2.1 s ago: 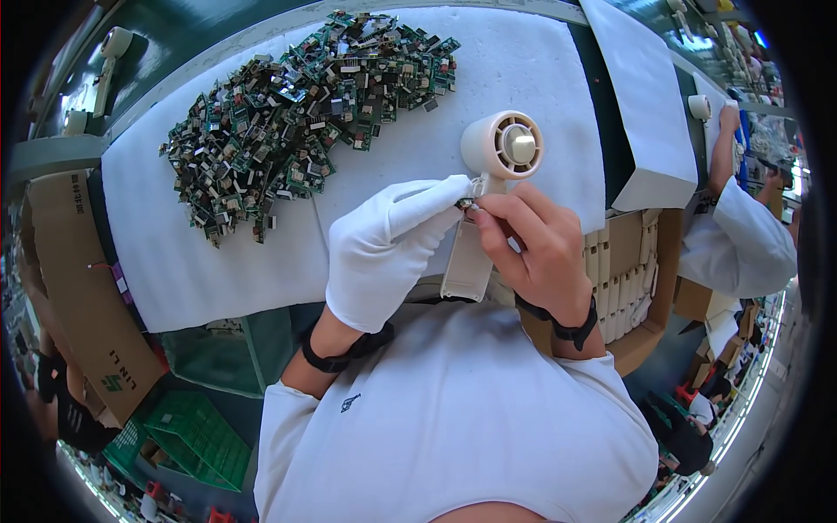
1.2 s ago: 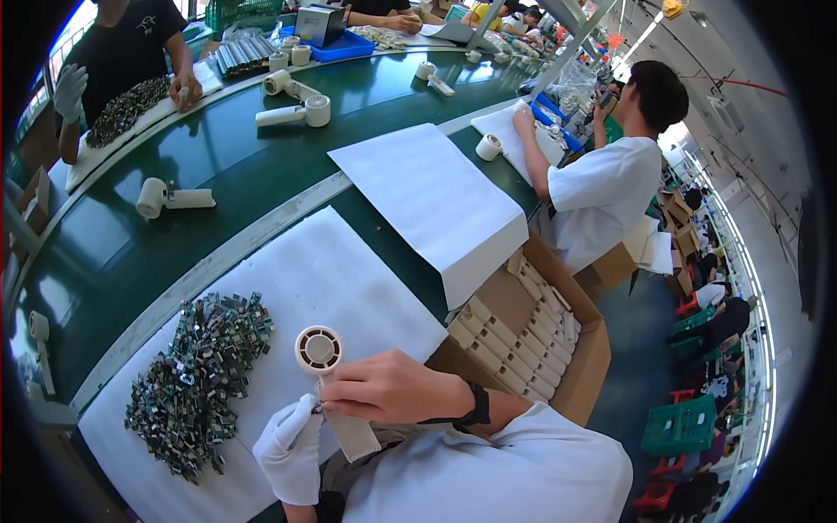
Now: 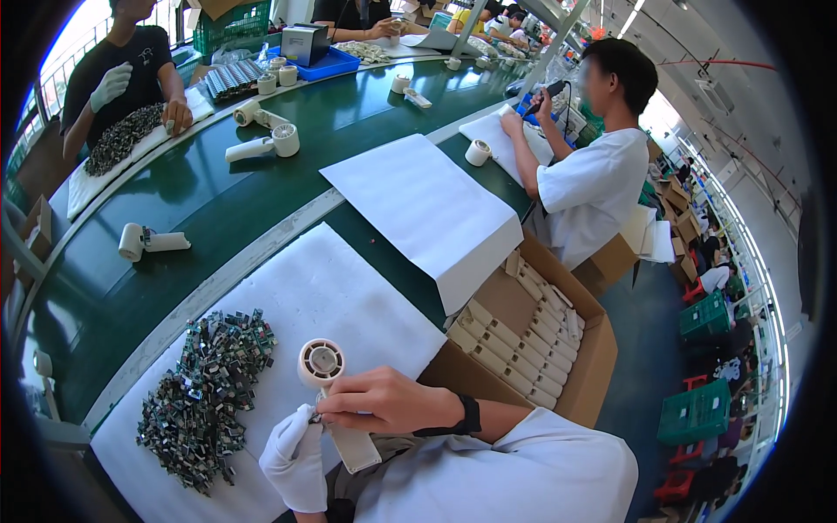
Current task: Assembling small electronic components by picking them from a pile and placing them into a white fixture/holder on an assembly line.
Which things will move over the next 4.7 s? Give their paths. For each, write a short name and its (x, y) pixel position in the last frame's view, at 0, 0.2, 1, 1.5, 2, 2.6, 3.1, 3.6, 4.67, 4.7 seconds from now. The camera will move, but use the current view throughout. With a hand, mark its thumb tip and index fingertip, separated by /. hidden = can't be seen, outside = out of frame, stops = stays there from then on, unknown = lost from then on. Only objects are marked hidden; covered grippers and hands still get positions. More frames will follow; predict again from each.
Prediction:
white handheld fan housing: (333, 400) (336, 403) (320, 400) (309, 395) (302, 397) (310, 396) (341, 398) (323, 406) (249, 192) (249, 192)
small green circuit board: (315, 418) (303, 420) (267, 408) hidden hidden (255, 405) (290, 410) (283, 417) hidden hidden
left hand: (315, 430)/(305, 412) (310, 431)/(299, 414) (282, 424)/(268, 402) (274, 426)/(263, 409) (271, 425)/(259, 404) (268, 418)/(260, 396) (278, 421)/(267, 401) (267, 427)/(249, 407) (263, 443)/(255, 424) (264, 442)/(259, 423)
right hand: (334, 422)/(323, 413) (330, 418)/(323, 411) (310, 415)/(323, 410) (290, 432)/(301, 418) (294, 422)/(298, 413) (293, 408)/(304, 407) (302, 401)/(297, 359) (302, 401)/(278, 349) (197, 204)/(205, 167) (196, 204)/(206, 166)

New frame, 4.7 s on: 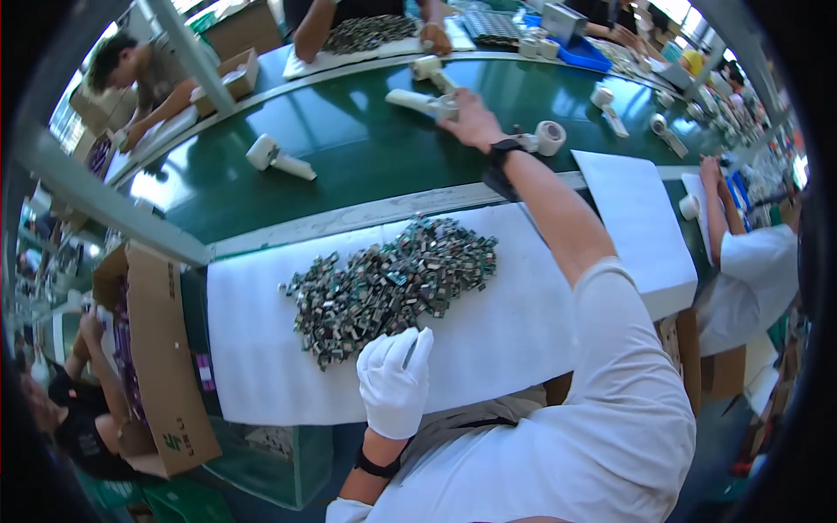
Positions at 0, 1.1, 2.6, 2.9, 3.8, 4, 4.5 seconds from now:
white handheld fan housing: (429, 105) (540, 317) (541, 315) (536, 323) (531, 340) stops
small green circuit board: hidden hidden (483, 332) (483, 320) (508, 344) (510, 344) (514, 335)
left hand: (413, 355)/(429, 336) (461, 359)/(468, 344) (487, 343)/(483, 320) (482, 333)/(479, 306) (498, 358)/(501, 333) (499, 359)/(503, 331) (498, 353)/(511, 325)
right hand: (440, 123)/(458, 95) (541, 284)/(559, 273) (525, 328)/(524, 315) (529, 328)/(524, 320) (523, 348)/(524, 341) stops

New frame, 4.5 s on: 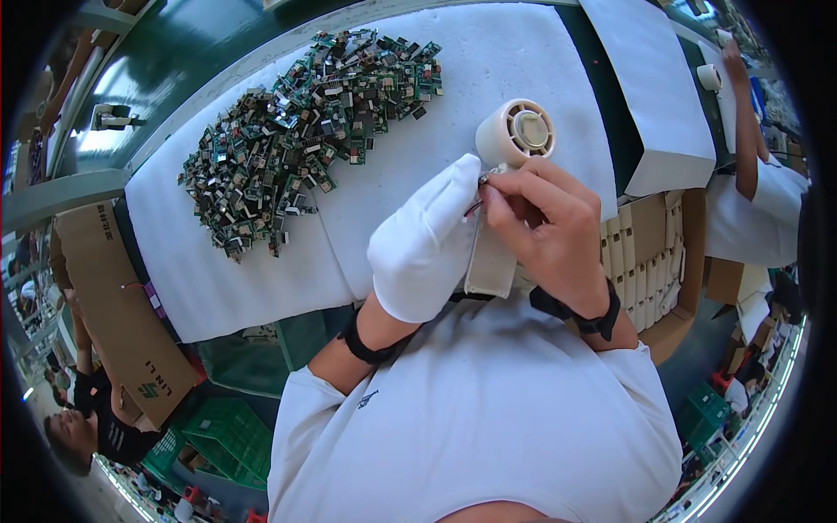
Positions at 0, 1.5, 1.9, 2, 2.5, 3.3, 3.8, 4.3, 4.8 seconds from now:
white handheld fan housing: (504, 191) (502, 197) (496, 188) (493, 190) (509, 194) (501, 183) (506, 163) outside outside
small green circuit board: (483, 180) (474, 194) (477, 190) (475, 193) (496, 194) (500, 176) (585, 207) outside outside
left hand: (462, 206)/(476, 166) (451, 205)/(454, 179) (430, 196)/(432, 171) (425, 200)/(426, 173) (457, 208)/(459, 177) (466, 207)/(476, 173) (335, 202)/(312, 178) (312, 206)/(287, 174) (315, 209)/(295, 187)
right hand: (491, 198)/(493, 188) (497, 207)/(505, 201) (486, 196)/(493, 192) (484, 204)/(488, 197) (492, 204)/(492, 193) (478, 188)/(478, 178) (497, 145)/(482, 79) outside outside

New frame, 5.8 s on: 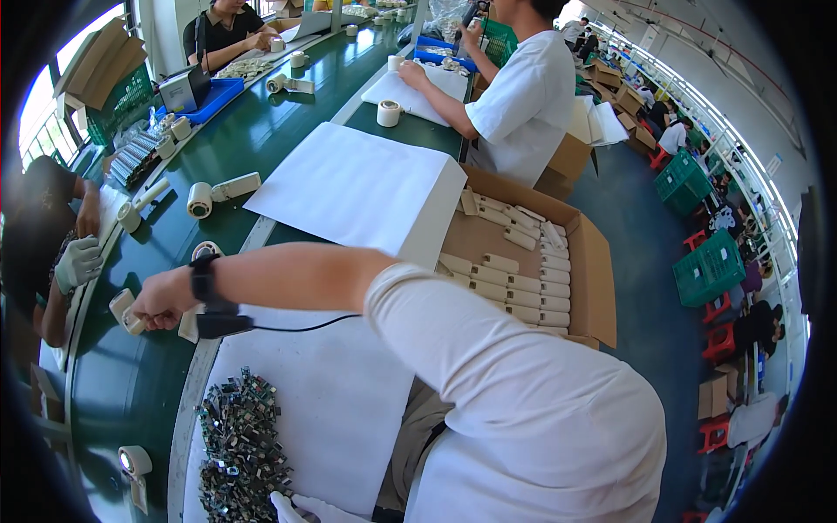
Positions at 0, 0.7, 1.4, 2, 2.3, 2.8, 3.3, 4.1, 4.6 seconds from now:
white handheld fan housing: (129, 311) (336, 350) (336, 382) (328, 389) (332, 386) (329, 393) (337, 408) (340, 413) (357, 408)
small green circuit board: hidden hidden (329, 459) (323, 450) (316, 454) (314, 465) (332, 426) (345, 420) (350, 433)
left hand: (291, 497)/(272, 494) (301, 506)/(280, 498) (329, 470)/(316, 449) (331, 451)/(301, 439) (327, 455)/(300, 443) (323, 462)/(301, 452) (341, 435)/(309, 425) (354, 434)/(328, 417) (357, 444)/(335, 430)
right hand: (135, 318)/(145, 328) (395, 379)/(403, 377) (359, 404)/(343, 402) (324, 415)/(326, 407) (325, 411)/(322, 406) (326, 417)/(322, 412) (358, 412)/(345, 411) (358, 416)/(352, 412) (363, 427)/(356, 423)

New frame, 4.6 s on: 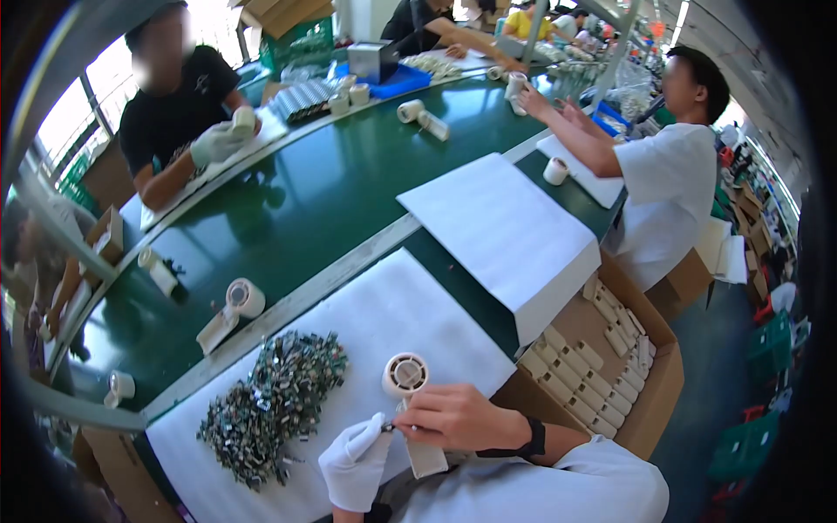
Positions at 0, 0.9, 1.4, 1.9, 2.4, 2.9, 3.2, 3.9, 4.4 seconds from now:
white handheld fan housing: (415, 411) (407, 403) (412, 399) (406, 402) (404, 404) (406, 406) (396, 410) (409, 398) (385, 420)
small green circuit board: (388, 426) (380, 412) (382, 408) (389, 397) (393, 397) (404, 401) (401, 405) (388, 422) (378, 435)
left hand: (387, 438)/(379, 417) (389, 424)/(378, 411) (386, 415)/(374, 392) (390, 411)/(378, 389) (395, 411)/(384, 390) (401, 415)/(391, 392) (407, 416)/(398, 395) (417, 419)/(405, 397) (344, 473)/(320, 462)
right hand: (405, 428)/(402, 421) (393, 421)/(390, 413) (402, 418)/(391, 396) (415, 406)/(399, 396) (409, 404)/(401, 386) (412, 400)/(407, 387) (419, 401)/(406, 389) (410, 405)/(407, 384) (417, 394)/(373, 355)

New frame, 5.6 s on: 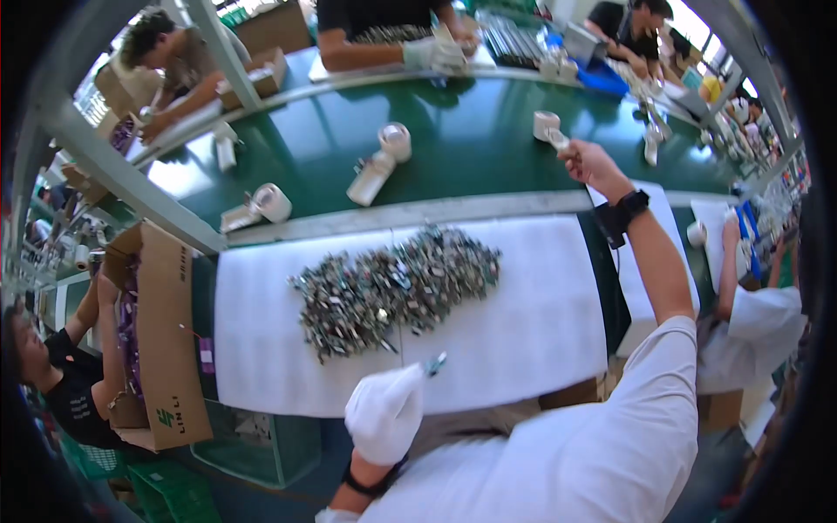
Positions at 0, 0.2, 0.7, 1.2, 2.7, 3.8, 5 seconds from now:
white handheld fan housing: (555, 135) (579, 221) (556, 334) (556, 334) (554, 329) (567, 332) (569, 356)
small green circuit board: (435, 363) (489, 336) (482, 330) (487, 338) (500, 343) (527, 344) (491, 351)
left hand: (409, 371)/(415, 364) (467, 350)/(479, 337) (476, 338)/(479, 322) (475, 345)/(482, 329) (502, 355)/(507, 326) (515, 355)/(526, 333) (490, 359)/(495, 344)
right hand: (573, 146)/(568, 156) (617, 252)/(607, 264) (548, 364)/(554, 354) (541, 363)/(533, 351) (525, 343)/(531, 336) (533, 353)/(540, 344) (510, 365)/(520, 356)

